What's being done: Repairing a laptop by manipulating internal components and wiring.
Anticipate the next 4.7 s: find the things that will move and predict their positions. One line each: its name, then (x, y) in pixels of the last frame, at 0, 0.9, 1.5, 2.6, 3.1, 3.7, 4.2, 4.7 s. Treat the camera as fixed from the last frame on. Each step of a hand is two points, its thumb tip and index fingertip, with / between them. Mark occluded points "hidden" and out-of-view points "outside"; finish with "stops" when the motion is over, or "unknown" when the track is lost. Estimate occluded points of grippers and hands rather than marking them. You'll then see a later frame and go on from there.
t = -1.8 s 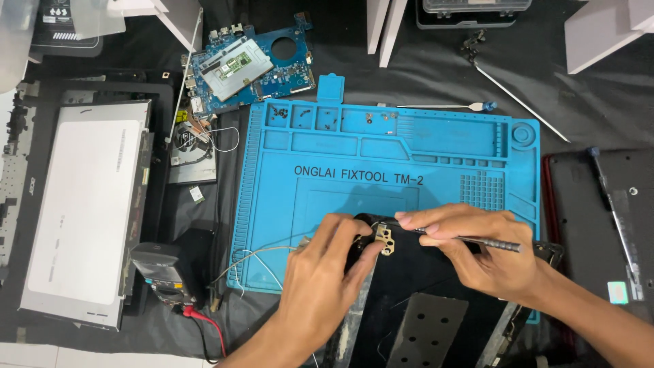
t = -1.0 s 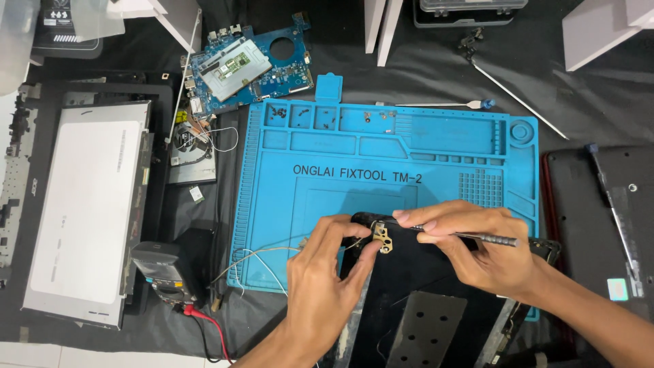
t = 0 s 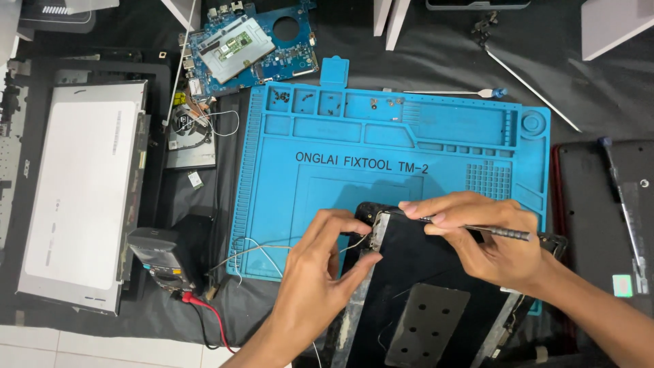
black laptop screen back cover: (434, 294) (436, 294) (438, 295) (430, 276) (367, 239) (354, 252) (354, 256) (358, 260)
metal tweezers: (472, 228) (473, 230) (469, 231) (484, 130) (526, 178) (509, 195) stops
gray display cable with connector: (266, 246) (268, 253) (263, 248) (361, 191) (407, 151) (402, 168) (403, 172) (461, 94)
left hand: (378, 257)/(363, 229) (370, 251)/(368, 227) (373, 257)/(376, 228) (345, 232)/(341, 202) (311, 168)/(319, 154) (311, 134)/(320, 118) (309, 140)/(332, 124) (320, 60)/(330, 58)
right hand: (435, 230)/(432, 220) (436, 229)/(436, 223) (436, 231)/(437, 226) (451, 160)/(443, 167) (499, 177)/(496, 183) (479, 213)/(476, 199) (483, 218)/(481, 200) (478, 215)/(475, 203)

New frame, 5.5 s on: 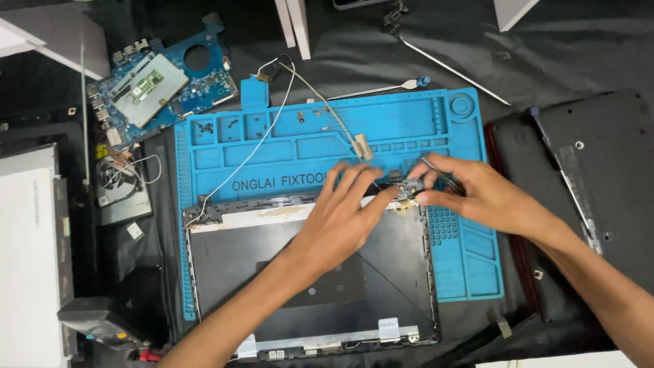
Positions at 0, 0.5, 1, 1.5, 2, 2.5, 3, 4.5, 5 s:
black laptop screen back cover: (312, 276) (313, 262) (312, 259) (313, 258) (313, 257) (314, 260) (313, 258) (325, 264) (326, 266)
metal tweezers: (441, 177) (433, 186) (413, 232) (412, 240) (408, 241) (409, 234) (407, 225) (513, 189) (512, 198)
gray display cable with connector: (335, 116) (335, 116) (335, 116) (335, 116) (337, 116) (332, 127) (330, 121) (357, 119) (357, 119)
left hand: (376, 211)/(394, 188) (368, 222)/(385, 195) (362, 227)/(383, 195) (362, 225)/(381, 193) (367, 201)/(384, 175) (363, 215)/(377, 196) (359, 214)/(378, 191) (345, 236)/(375, 204) unknown
right hand: (418, 202)/(408, 186) (417, 200)/(414, 169) (436, 230)/(407, 202) (444, 235)/(408, 208) (442, 236)/(405, 209) (434, 233)/(405, 207) (428, 226)/(405, 191) (481, 195)/(467, 175) (482, 203)/(470, 186)

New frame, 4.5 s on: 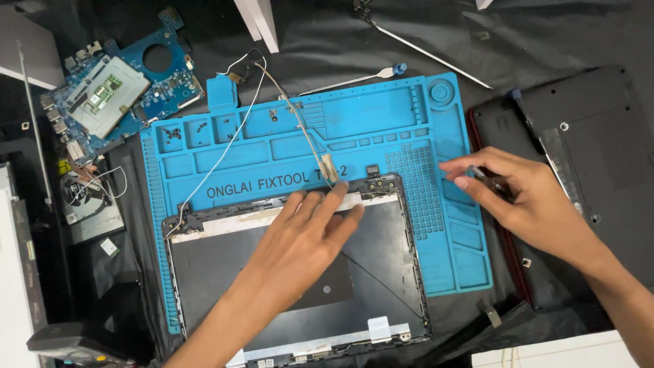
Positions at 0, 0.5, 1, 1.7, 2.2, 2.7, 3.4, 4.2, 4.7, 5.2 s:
black laptop screen back cover: (296, 278) (298, 280) (298, 280) (314, 278) (329, 278) (395, 285) (365, 341) (352, 336) (361, 325) (362, 339)
metal tweezers: (490, 182) (491, 190) (470, 236) (461, 290) (479, 289) (530, 137) (463, 177) (429, 179) (431, 148) (439, 162)
right hand: (459, 189)/(444, 169) (461, 198)/(448, 180) (435, 252)/(449, 230) (434, 302)/(433, 270) (453, 315)/(434, 263) (490, 148)/(475, 137) (421, 193)/(407, 179) (395, 212)/(398, 194) (396, 177)/(397, 165) (407, 190)/(406, 174)

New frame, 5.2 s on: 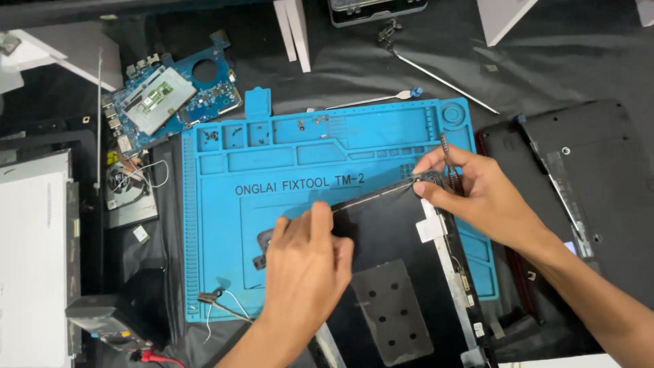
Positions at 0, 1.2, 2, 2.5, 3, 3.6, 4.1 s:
black laptop screen back cover: (380, 296) (394, 291) (386, 296) (388, 298) (385, 298) (382, 299) (379, 301)
metal tweezers: (450, 167) (457, 203) (459, 193) (456, 194) (448, 194) (437, 195) (435, 208)
left hand: (336, 235)/(326, 230) (389, 227)/(387, 213) (387, 240)/(377, 228) (384, 245)/(376, 235) (383, 238)/(368, 236) (380, 231)/(362, 230) (372, 241)/(355, 242)
right hand: (420, 191)/(419, 178) (437, 214)/(442, 184) (426, 215)/(441, 193) (421, 216)/(442, 193) (410, 223)/(444, 193) (404, 225)/(445, 190) (420, 224)/(450, 192)

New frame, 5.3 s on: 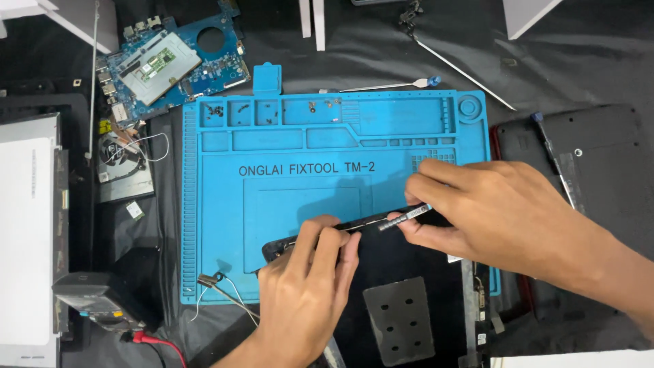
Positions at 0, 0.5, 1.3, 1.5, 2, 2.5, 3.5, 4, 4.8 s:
black laptop screen back cover: (386, 301) (383, 292) (378, 276) (378, 279) (377, 282) stops
metal tweezers: (411, 215) (463, 184) (395, 212) (372, 208) (367, 210) (365, 209) (365, 210) (365, 210) (377, 248)
left hand: (356, 239)/(339, 241) (350, 222)/(335, 224) (342, 198)/(329, 197) (342, 196)/(328, 199) (341, 201)/(328, 202) (342, 202)/(329, 204) (328, 201)/(318, 205) (306, 209)/(297, 215) (304, 209)/(295, 215)
right hand: (405, 234)/(424, 202) (430, 188)/(416, 167) (402, 233)/(404, 200) (388, 238)/(383, 210) (385, 243)/(374, 214) (385, 245)/(373, 213) (382, 241)/(373, 213) (381, 242)/(371, 215) (381, 250)/(377, 226)

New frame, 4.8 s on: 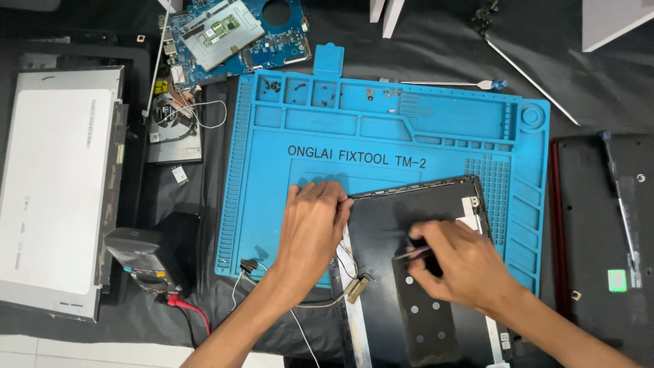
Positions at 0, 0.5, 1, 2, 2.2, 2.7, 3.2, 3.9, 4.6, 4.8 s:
black laptop screen back cover: (415, 290) (414, 289) (414, 292) (416, 289) (416, 290) (419, 295) (420, 289) (455, 347) (456, 348) (451, 345)
metal tweezers: (417, 251) (403, 249) (398, 249) (406, 250) (406, 249) (437, 185) (400, 191) (470, 246) (437, 262) (435, 261)
left hand: (350, 202)/(340, 207) (349, 203)/(339, 208) (349, 205)/(340, 208) (345, 229)/(361, 201) (342, 229)/(361, 199) (344, 229)/(367, 202) (360, 226)/(372, 201) (380, 318)/(408, 284) (396, 299)/(410, 279) (395, 300)/(408, 278)
right hand: (420, 254)/(421, 230) (382, 260)/(387, 189) (380, 259)/(377, 195) (386, 257)/(395, 197) (386, 257)/(392, 195) (416, 199)/(406, 170) (401, 216)/(403, 182) (456, 285)/(458, 260) (448, 288)/(471, 256) (447, 288)/(468, 255)

